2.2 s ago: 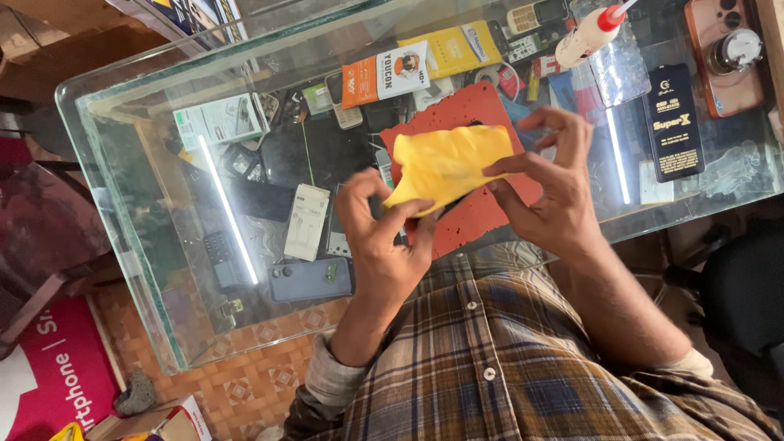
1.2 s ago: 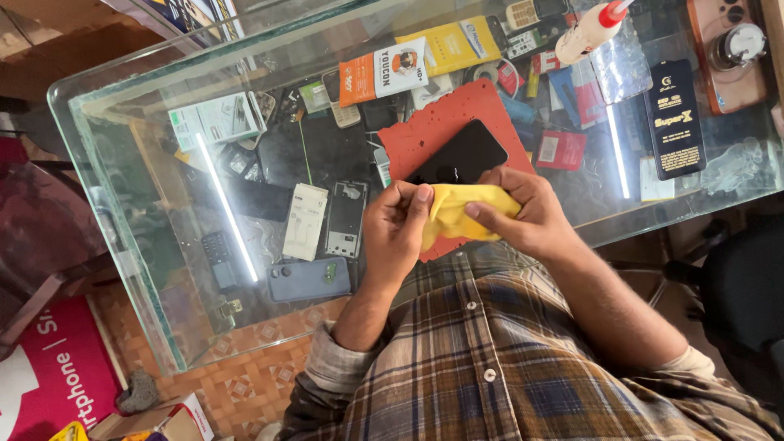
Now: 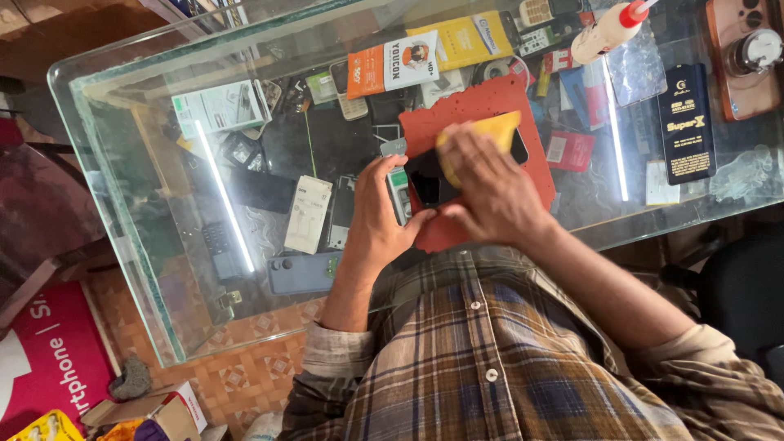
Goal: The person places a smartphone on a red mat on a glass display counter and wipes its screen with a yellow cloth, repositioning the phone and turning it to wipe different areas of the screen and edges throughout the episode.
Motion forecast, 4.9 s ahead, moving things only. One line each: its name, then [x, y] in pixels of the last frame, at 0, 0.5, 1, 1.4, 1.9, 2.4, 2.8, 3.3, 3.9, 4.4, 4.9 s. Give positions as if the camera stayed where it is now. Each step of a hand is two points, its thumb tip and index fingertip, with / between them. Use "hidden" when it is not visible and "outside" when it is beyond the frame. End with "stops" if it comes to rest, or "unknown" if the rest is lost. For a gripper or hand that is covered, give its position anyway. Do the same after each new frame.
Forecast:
yellow cloth: [480, 137] [452, 142] [479, 135] [455, 146] [466, 133] [459, 168] [445, 164] [439, 149] [434, 148] stops
black smartphone: [461, 164] [476, 153] [468, 160] [478, 151] [469, 157] [472, 159] [482, 165] stops
right hand: [441, 211]/[450, 142] [424, 228]/[423, 158] [431, 215]/[447, 142] [421, 237]/[432, 162] [418, 212]/[440, 141] [451, 202]/[453, 167] [451, 175]/[438, 158] [459, 172]/[436, 149] stops

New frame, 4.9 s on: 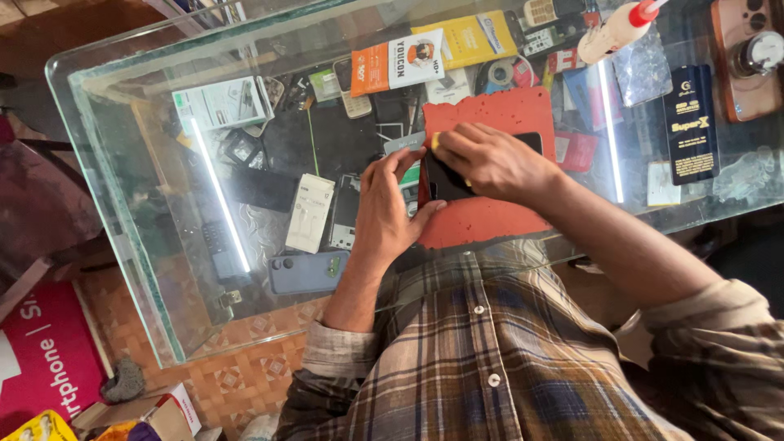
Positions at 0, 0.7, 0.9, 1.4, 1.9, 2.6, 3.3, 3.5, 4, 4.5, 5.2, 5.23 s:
yellow cloth: [437, 145] [466, 167] [429, 167] [427, 171] [434, 171] [501, 149] [533, 130] [527, 130] [536, 141] [429, 180] [490, 180] [512, 169]
left hand: [444, 205]/[405, 151] [441, 212]/[408, 154] [441, 211]/[408, 155] [441, 210]/[404, 156] [444, 215]/[416, 162] [445, 214]/[419, 163] [441, 214]/[416, 163] [441, 214]/[416, 162] [445, 216]/[415, 165] [438, 215]/[413, 160] [445, 222]/[410, 159] [445, 222]/[410, 159]
right hand: [461, 175]/[441, 146] [476, 192]/[455, 171] [451, 198]/[430, 179] [449, 201]/[430, 184] [453, 201]/[438, 179] [505, 174]/[496, 161] [545, 153]/[530, 135] [545, 155]/[529, 135] [537, 159]/[533, 143] [445, 213]/[438, 193] [508, 210]/[491, 193] [526, 197]/[508, 181]

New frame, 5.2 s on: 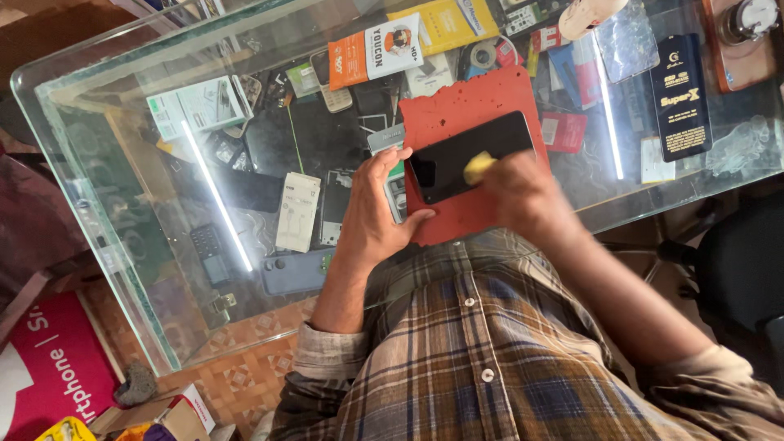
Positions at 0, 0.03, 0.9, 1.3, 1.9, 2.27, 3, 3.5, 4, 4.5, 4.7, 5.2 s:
yellow cloth: [479, 167] [501, 155] [414, 170] [432, 184] [564, 139] [483, 154] [479, 129] [478, 125] [479, 125] [476, 108] [478, 160] [472, 191]
black smartphone: [472, 157] [471, 157] [474, 154] [474, 153] [477, 151] [446, 162] stops
left hand: [435, 213]/[394, 151] [435, 213]/[394, 151] [429, 207]/[390, 148] [442, 213]/[404, 143] [482, 180]/[472, 126] [456, 160]/[407, 125] [450, 162]/[431, 144] [450, 163]/[433, 142] [451, 162]/[432, 146] [448, 163]/[429, 143] stops
right hand: [499, 196]/[480, 180] [516, 182]/[497, 166] [445, 196]/[423, 179] [453, 202]/[438, 188] [567, 139]/[561, 126] [485, 166]/[479, 152] [484, 154]/[476, 130] [482, 154]/[474, 130] [484, 152]/[477, 128] [483, 136]/[475, 109] [483, 188]/[473, 159] [483, 210]/[470, 181]

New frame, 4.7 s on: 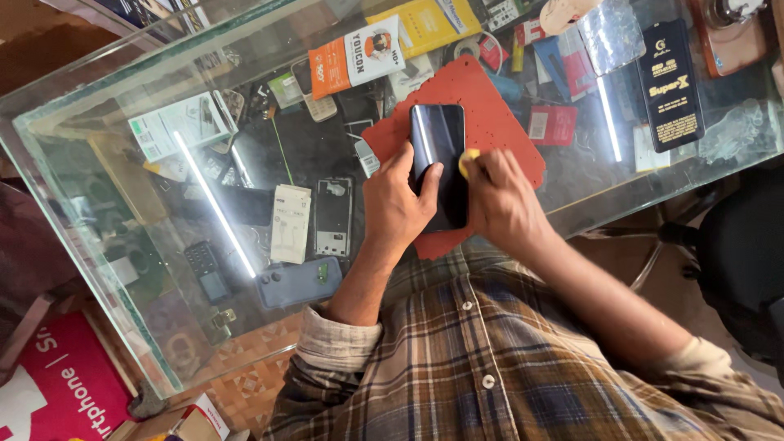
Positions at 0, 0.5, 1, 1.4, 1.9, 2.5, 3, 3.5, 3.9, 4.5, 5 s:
yellow cloth: [468, 160] [466, 196] [470, 192] [469, 207] [471, 235] [462, 224] [459, 225] [469, 147] [531, 163] [555, 160] [555, 160]
black smartphone: [440, 165] [438, 164] [438, 164] [439, 164] [440, 162] [441, 163] [441, 161] [441, 160] [444, 151] [445, 144] [448, 142]
white squeeze bottle with red cap: [566, 10] [566, 10] [566, 10] [566, 10] [566, 10] [566, 10] [566, 10] [566, 10] [566, 10] [573, 2] [529, 151]
left hand: [440, 163]/[418, 146] [439, 160]/[417, 141] [437, 160]/[413, 140] [439, 161]/[414, 137] [441, 159]/[416, 137] [441, 160]/[414, 137] [441, 159]/[415, 136] [455, 175]/[408, 130] [474, 199]/[418, 128] [437, 218]/[376, 138] [428, 205]/[374, 149]
right hand: [475, 188]/[463, 160] [476, 210]/[462, 182] [479, 217]/[465, 189] [481, 224]/[463, 195] [492, 252]/[469, 231] [488, 246]/[461, 225] [478, 248]/[462, 226] [479, 165]/[460, 142] [535, 166]/[515, 153] [565, 24]/outside [522, 154]/[536, 114]

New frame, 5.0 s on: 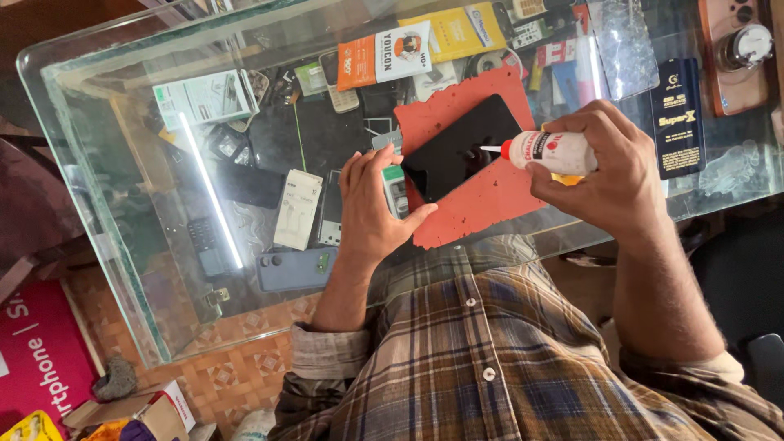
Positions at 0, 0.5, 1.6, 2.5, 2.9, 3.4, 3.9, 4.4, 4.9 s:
yellow cloth: [567, 179] [567, 179] [567, 179] [488, 135] [442, 153] [447, 158] [446, 162] [445, 160] [426, 174]
black smartphone: [462, 148] [464, 148] [464, 146] [458, 153] [474, 138] [474, 136] [472, 137] [472, 135] [470, 142]
white squeeze bottle with red cap: [554, 152] [555, 151] [701, 18] stops
left hand: [434, 207]/[391, 146] [435, 206]/[394, 146] [432, 204]/[393, 148] [433, 201]/[397, 146] [428, 199]/[390, 143] [428, 199]/[383, 144] [424, 200]/[383, 145] [422, 199]/[385, 147] [410, 201]/[383, 147]
right hand: [534, 166]/[552, 129] [542, 164]/[564, 130] [608, 117]/[629, 94] [519, 164]/[521, 140] [431, 236]/[422, 165] [429, 245]/[430, 169] [427, 252]/[433, 174] [418, 245]/[433, 161] [426, 251]/[422, 174]

